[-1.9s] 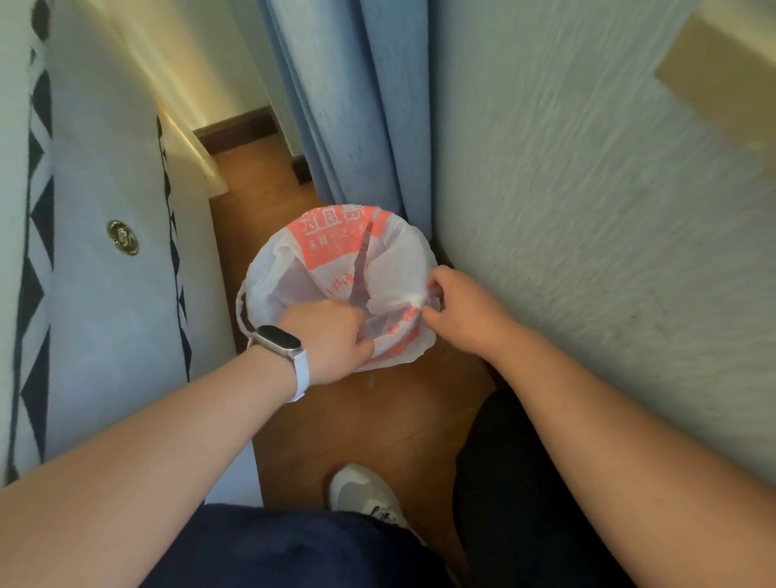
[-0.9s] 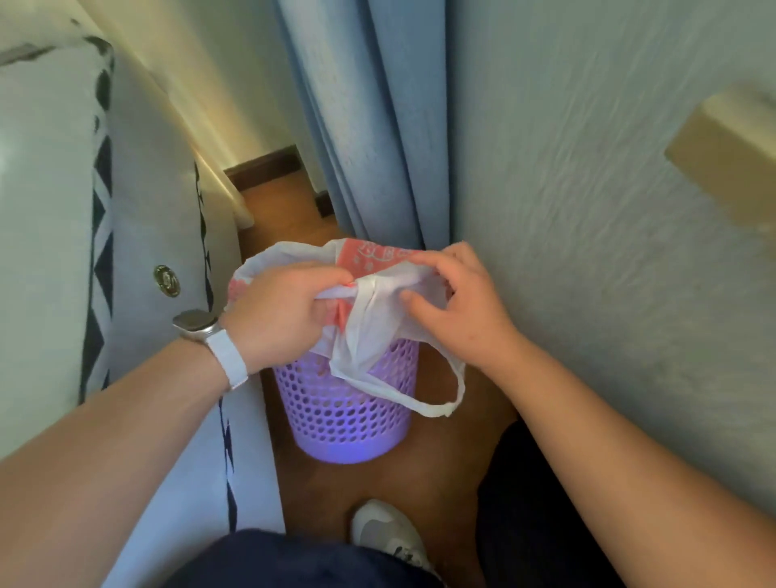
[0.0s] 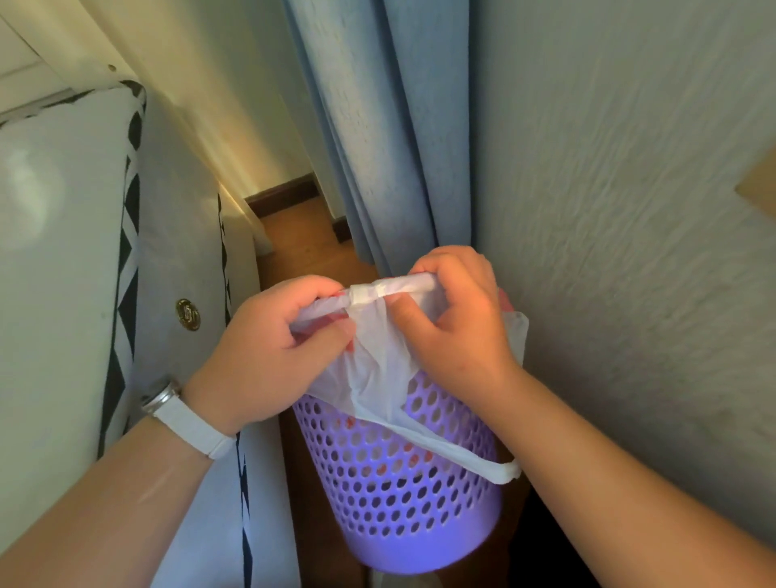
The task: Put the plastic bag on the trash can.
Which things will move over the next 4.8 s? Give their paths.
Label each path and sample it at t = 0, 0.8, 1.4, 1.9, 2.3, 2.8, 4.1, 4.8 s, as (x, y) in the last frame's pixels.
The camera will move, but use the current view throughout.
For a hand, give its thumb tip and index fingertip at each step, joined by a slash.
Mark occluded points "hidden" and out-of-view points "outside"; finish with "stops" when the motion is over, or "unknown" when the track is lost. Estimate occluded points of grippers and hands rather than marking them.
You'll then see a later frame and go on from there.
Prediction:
white plastic bag with red print: (378, 321) (376, 325) (379, 317) (387, 325) (394, 319) (386, 324) (393, 320) (388, 309)
purple perforated trash can: (400, 443) (386, 437) (384, 417) (393, 432) (392, 419) (398, 432) (408, 433) (392, 409)
left hand: (349, 319)/(357, 308) (344, 291)/(336, 311) (378, 308)/(385, 292) (345, 297)/(359, 303) (372, 303)/(375, 278) (355, 294)/(362, 296) (367, 295)/(375, 289) (357, 295)/(366, 294)
right hand: (396, 291)/(407, 283) (411, 296)/(417, 260) (390, 302)/(399, 294) (422, 292)/(419, 268) (415, 288)/(419, 282) (411, 295)/(417, 265) (423, 289)/(433, 287) (416, 295)/(424, 274)

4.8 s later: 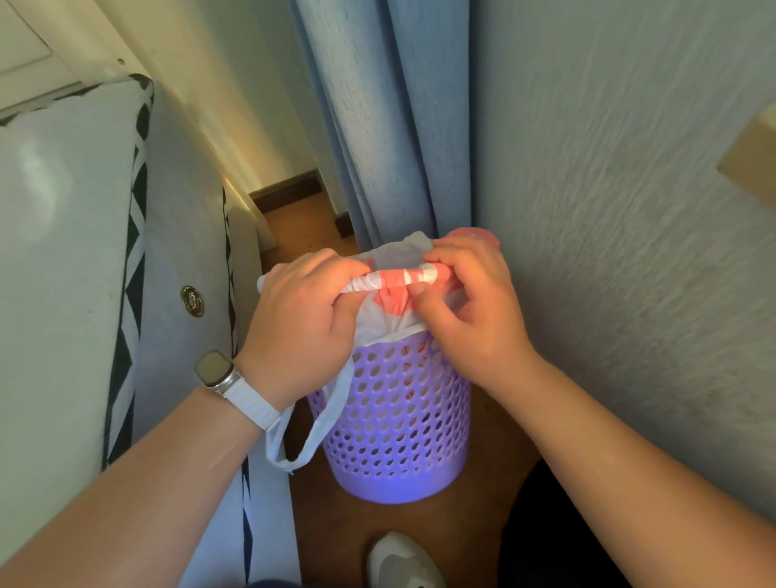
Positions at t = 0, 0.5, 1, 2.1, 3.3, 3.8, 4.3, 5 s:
white plastic bag with red print: (388, 293) (391, 286) (390, 287) (398, 291) (406, 285) (389, 282) (404, 283) (399, 282)
purple perforated trash can: (390, 390) (388, 400) (392, 390) (401, 402) (404, 411) (381, 380) (412, 409) (391, 391)
left hand: (358, 278)/(366, 278) (379, 286)/(386, 270) (354, 278)/(360, 282) (369, 294)/(387, 284) (374, 292)/(381, 264) (354, 291)/(368, 288) (387, 295)/(392, 271) (356, 287)/(368, 286)
right hand: (415, 279)/(423, 260) (390, 285)/(406, 271) (426, 277)/(434, 262) (420, 289)/(426, 281) (422, 282)/(429, 275) (408, 301)/(409, 262) (424, 278)/(426, 274) (428, 284)/(430, 269)

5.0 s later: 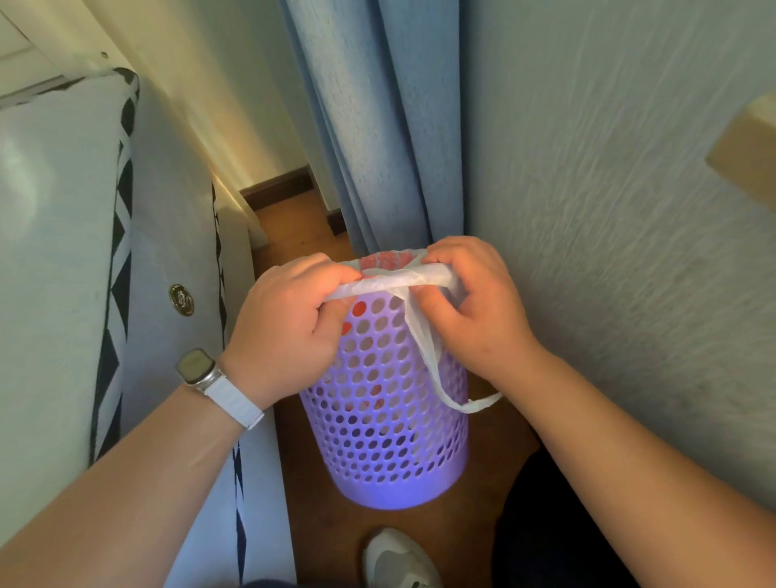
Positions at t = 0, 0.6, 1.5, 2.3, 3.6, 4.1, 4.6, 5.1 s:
white plastic bag with red print: (390, 278) (387, 285) (389, 288) (396, 276) (380, 291) (383, 290) (392, 283) (383, 284)
purple perforated trash can: (383, 388) (379, 390) (393, 406) (397, 392) (393, 393) (396, 386) (395, 400) (392, 382)
left hand: (347, 283)/(359, 283) (368, 288)/(373, 280) (372, 285)/(377, 278) (387, 280)/(384, 253) (370, 291)/(380, 282) (356, 283)/(368, 275) (377, 288)/(393, 267) (346, 286)/(366, 276)
right hand: (420, 280)/(421, 265) (387, 296)/(395, 268) (394, 281)/(402, 274) (404, 278)/(418, 264) (386, 291)/(396, 274) (416, 277)/(424, 264) (399, 280)/(412, 277) (412, 283)/(418, 264)

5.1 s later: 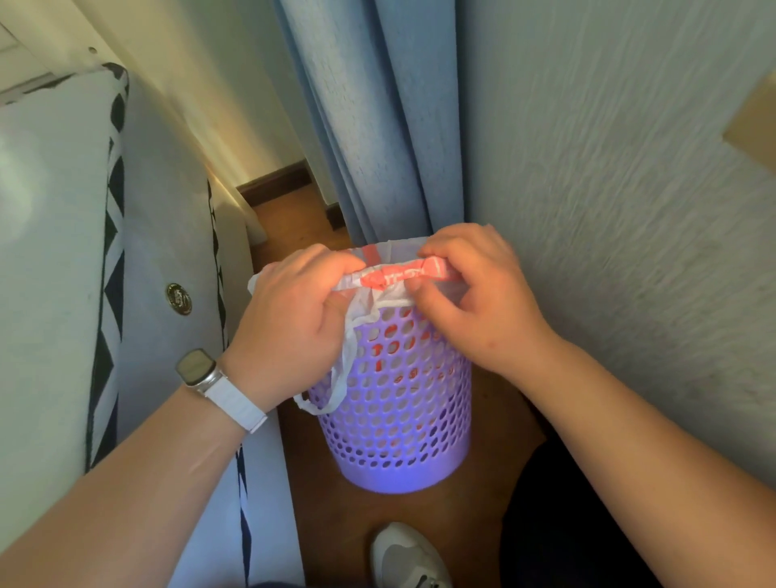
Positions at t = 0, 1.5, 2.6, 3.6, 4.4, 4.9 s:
white plastic bag with red print: (382, 278) (397, 274) (392, 273) (390, 279) (390, 292) (385, 302)
purple perforated trash can: (393, 378) (402, 390) (398, 385) (394, 386) (399, 352) (391, 337)
left hand: (343, 281)/(364, 270) (387, 283)/(389, 254) (372, 282)/(378, 275) (372, 281)/(371, 286) (366, 341)/(372, 336) (354, 363)/(362, 361)
right hand: (411, 275)/(417, 255) (404, 269)/(415, 267) (396, 284)/(409, 269) (401, 280)/(416, 262) (427, 327)/(424, 329) (408, 354)/(416, 358)

